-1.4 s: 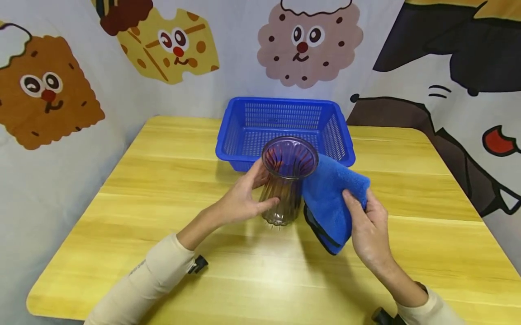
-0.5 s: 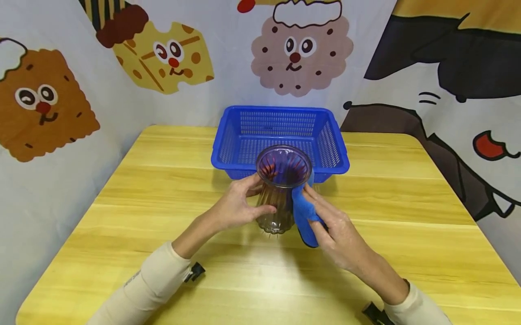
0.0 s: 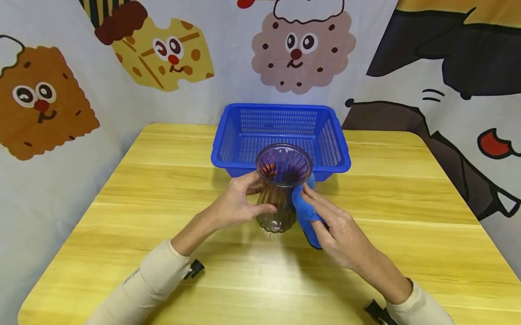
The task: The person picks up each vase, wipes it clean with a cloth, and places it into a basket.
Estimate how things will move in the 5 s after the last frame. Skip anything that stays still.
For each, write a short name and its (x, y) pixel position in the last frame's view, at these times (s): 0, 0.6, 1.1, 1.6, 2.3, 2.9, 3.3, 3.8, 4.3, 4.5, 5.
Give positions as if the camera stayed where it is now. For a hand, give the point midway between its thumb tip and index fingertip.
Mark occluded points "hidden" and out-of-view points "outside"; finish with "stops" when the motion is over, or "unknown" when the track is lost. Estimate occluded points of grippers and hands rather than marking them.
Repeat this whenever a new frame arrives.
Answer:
right hand: (308, 204) (310, 209) (307, 213) (307, 216) (307, 220) (307, 222) (308, 223) (309, 224) (309, 224) (308, 226) (307, 228)

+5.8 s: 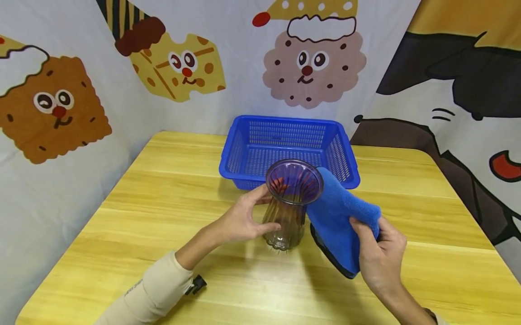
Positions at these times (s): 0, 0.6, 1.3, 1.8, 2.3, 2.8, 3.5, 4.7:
blue cleaning cloth: (339, 219) (322, 219) (318, 224) (318, 231) (317, 232) (318, 233) (321, 225) (324, 231)
right hand: (354, 216) (326, 216) (322, 219) (321, 223) (322, 230) (321, 235) (318, 240) (316, 234)

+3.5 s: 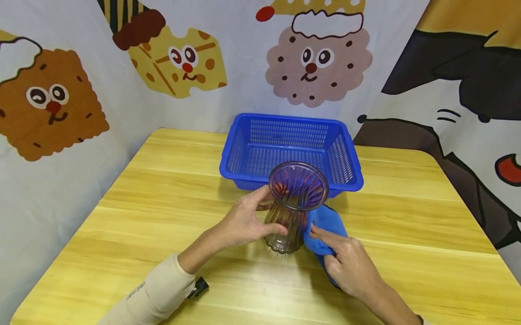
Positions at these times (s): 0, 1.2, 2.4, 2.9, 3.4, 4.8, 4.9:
right hand: (321, 243) (319, 236) (329, 220) (323, 221) (321, 226) stops

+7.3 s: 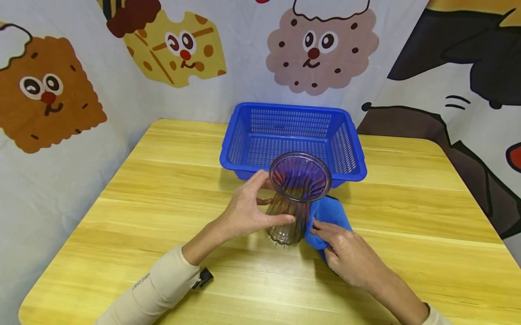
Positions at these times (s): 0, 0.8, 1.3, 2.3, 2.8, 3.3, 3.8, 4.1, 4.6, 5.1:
blue cleaning cloth: (326, 218) (331, 229) (339, 215) (323, 227) (324, 228) (323, 229) (322, 228) (323, 228) (326, 218) (327, 218)
right hand: (320, 237) (331, 224) (347, 208) (326, 219) (326, 220) (328, 225) (325, 229) (326, 231) (322, 234) (321, 237)

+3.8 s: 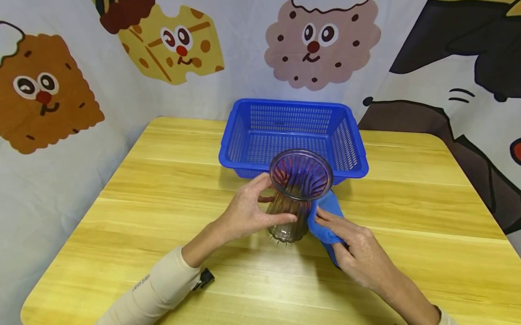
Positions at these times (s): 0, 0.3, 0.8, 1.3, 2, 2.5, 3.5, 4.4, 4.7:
blue cleaning cloth: (323, 227) (324, 227) (327, 217) (329, 217) (334, 225) (348, 210) (325, 226) stops
right hand: (326, 228) (327, 229) (323, 233) (322, 236) (339, 218) (361, 202) (327, 214) (329, 222) (329, 224)

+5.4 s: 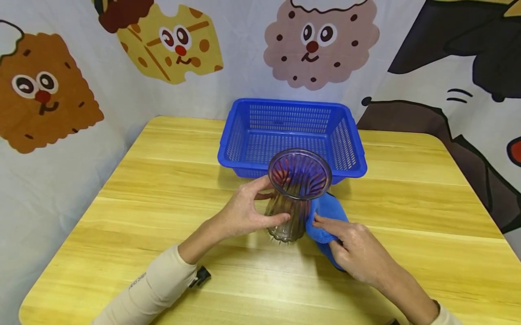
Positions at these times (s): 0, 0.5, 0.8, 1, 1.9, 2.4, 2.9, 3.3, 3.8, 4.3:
blue cleaning cloth: (324, 221) (327, 218) (328, 218) (328, 218) (345, 223) (329, 218) (325, 224) stops
right hand: (322, 229) (320, 233) (320, 235) (321, 237) (354, 207) (335, 209) (327, 211) (326, 215) (326, 221) (326, 226)

